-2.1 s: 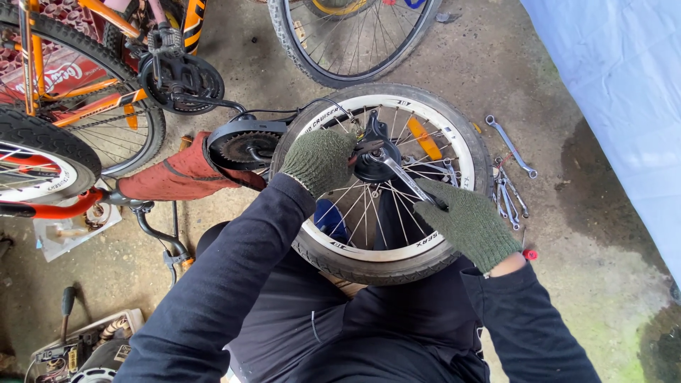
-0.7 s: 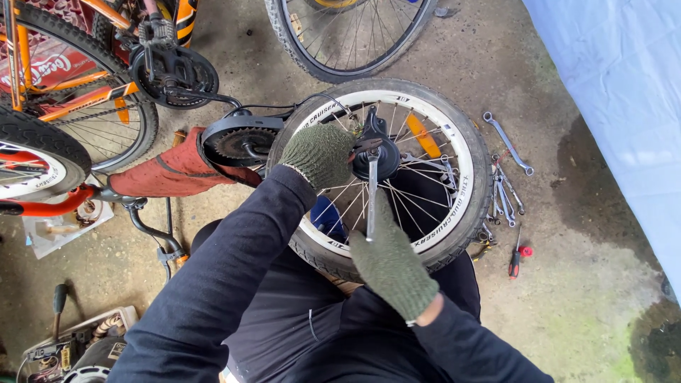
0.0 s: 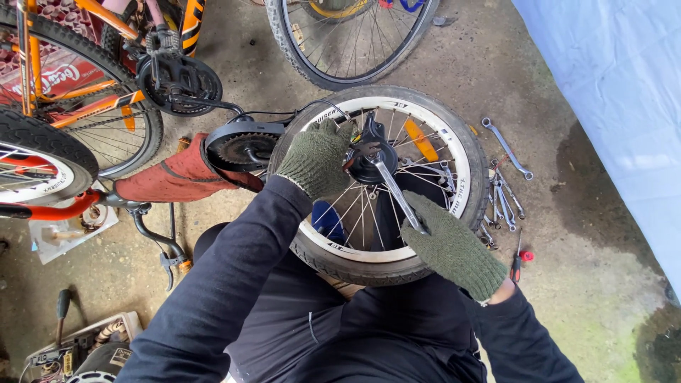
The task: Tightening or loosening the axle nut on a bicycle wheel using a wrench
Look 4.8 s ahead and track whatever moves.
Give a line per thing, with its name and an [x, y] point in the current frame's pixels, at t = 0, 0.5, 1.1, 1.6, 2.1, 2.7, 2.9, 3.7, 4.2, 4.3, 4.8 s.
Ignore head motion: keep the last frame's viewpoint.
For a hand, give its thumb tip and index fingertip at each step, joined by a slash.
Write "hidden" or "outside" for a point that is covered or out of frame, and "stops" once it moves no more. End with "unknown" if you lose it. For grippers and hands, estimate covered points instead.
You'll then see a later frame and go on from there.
long silver ring wrench: [400, 198] [395, 194] [395, 196] [397, 198] [392, 202] [358, 208] [360, 208] [426, 178] [422, 160] [422, 162] [375, 213]
left hand: [348, 164]/[350, 128] [342, 152]/[340, 151] [362, 145]/[344, 137] [356, 160]/[345, 146] [347, 160]/[341, 156] [352, 165]/[343, 157] [350, 163]/[344, 157] [349, 166]/[342, 157] [346, 163]/[339, 158] stops
right hand: [394, 229]/[400, 202] [382, 232]/[398, 216] [384, 229]/[398, 216] [397, 227]/[398, 196] [388, 225]/[381, 200] [329, 229]/[340, 213] [336, 229]/[344, 214] [456, 196]/[442, 185] [477, 181]/[444, 167] [466, 179]/[438, 163] [365, 234]/[365, 212]

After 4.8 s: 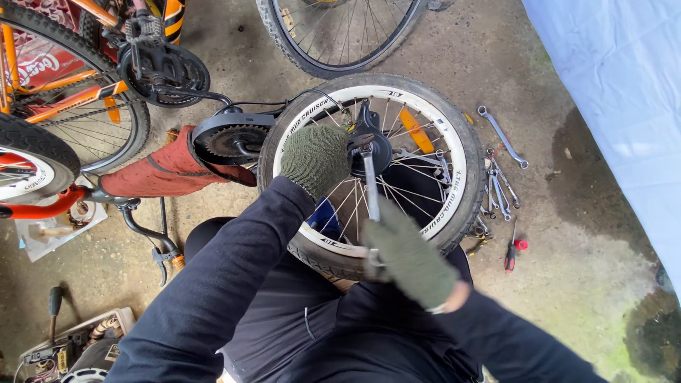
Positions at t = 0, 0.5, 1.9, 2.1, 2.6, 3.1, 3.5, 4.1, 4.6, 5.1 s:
long silver ring wrench: [373, 206] [376, 202] [405, 188] [349, 206] [395, 199] [427, 162] [421, 164] [365, 205] [418, 174] [426, 154]
right hand: [363, 228]/[364, 206] [376, 227]/[365, 212] [422, 222]/[410, 210] [339, 227]/[341, 221] [403, 215]/[393, 200] [455, 167]/[432, 163] [444, 164]/[432, 166] [362, 228]/[355, 229] [436, 184]/[429, 172] [458, 156]/[439, 153]

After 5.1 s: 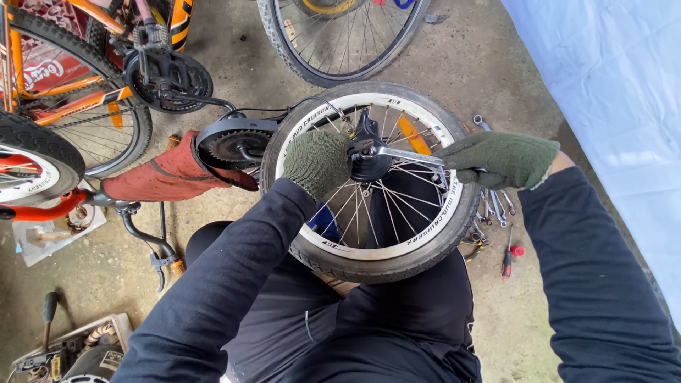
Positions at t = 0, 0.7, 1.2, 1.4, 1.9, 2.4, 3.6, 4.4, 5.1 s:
long silver ring wrench: [426, 159] [391, 206] [378, 207] [382, 209] [419, 190] [362, 211] [420, 175] [370, 210] [417, 186]
right hand: [457, 161]/[438, 158] [393, 220]/[382, 214] [370, 218]/[363, 215] [377, 222]/[368, 216] [432, 194]/[419, 182] [354, 226]/[354, 231] [440, 178]/[416, 166] [364, 226]/[366, 217] [430, 197]/[422, 179]

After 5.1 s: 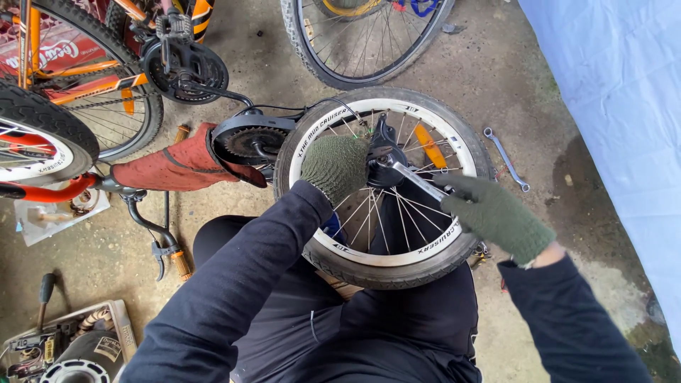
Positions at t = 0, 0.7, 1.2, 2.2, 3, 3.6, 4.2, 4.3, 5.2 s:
long silver ring wrench: [432, 190] [367, 210] [412, 202] [439, 168] [358, 207] [433, 181] [441, 158] [443, 155] [368, 207]
right hand: [445, 202]/[437, 184] [352, 228]/[353, 218] [418, 216]/[403, 200] [469, 171]/[449, 163] [342, 224]/[336, 219] [463, 214]/[447, 216] [480, 158]/[457, 162] [487, 158]/[459, 159] [358, 228]/[348, 232]

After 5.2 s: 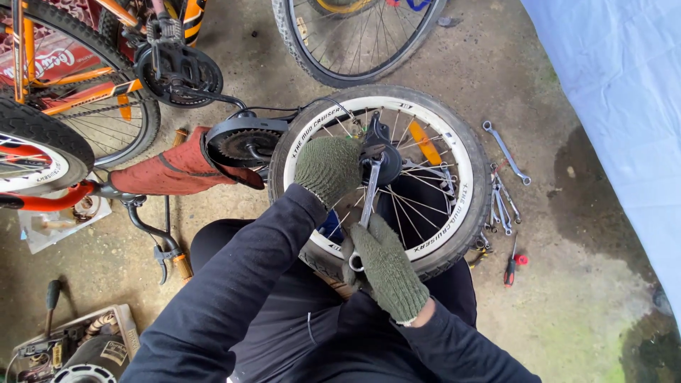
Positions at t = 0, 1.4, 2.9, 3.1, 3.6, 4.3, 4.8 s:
long silver ring wrench: [366, 211] [421, 194] [434, 168] [419, 195] [404, 214] [442, 156] [421, 202]
right hand: [357, 232]/[347, 236] [426, 211]/[418, 213] [450, 171]/[445, 175] [426, 199]/[420, 199] [407, 239]/[398, 227] [464, 152]/[456, 163] [439, 235]/[407, 215]

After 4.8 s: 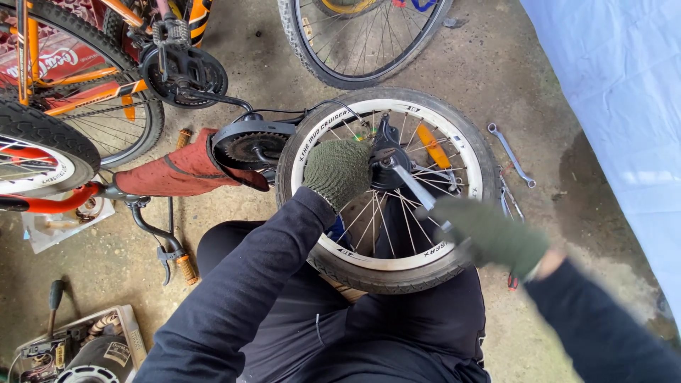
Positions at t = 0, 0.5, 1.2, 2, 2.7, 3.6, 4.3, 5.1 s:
long silver ring wrench: [427, 200] [416, 214] [446, 163] [408, 210] [445, 169] [447, 170] [366, 207] [445, 162]
right hand: [444, 234]/[413, 213] [421, 237]/[406, 228] [486, 170]/[462, 163] [420, 245]/[413, 243] [464, 170]/[459, 175] [476, 170]/[449, 160] [348, 229]/[342, 221] [462, 168]/[455, 175]

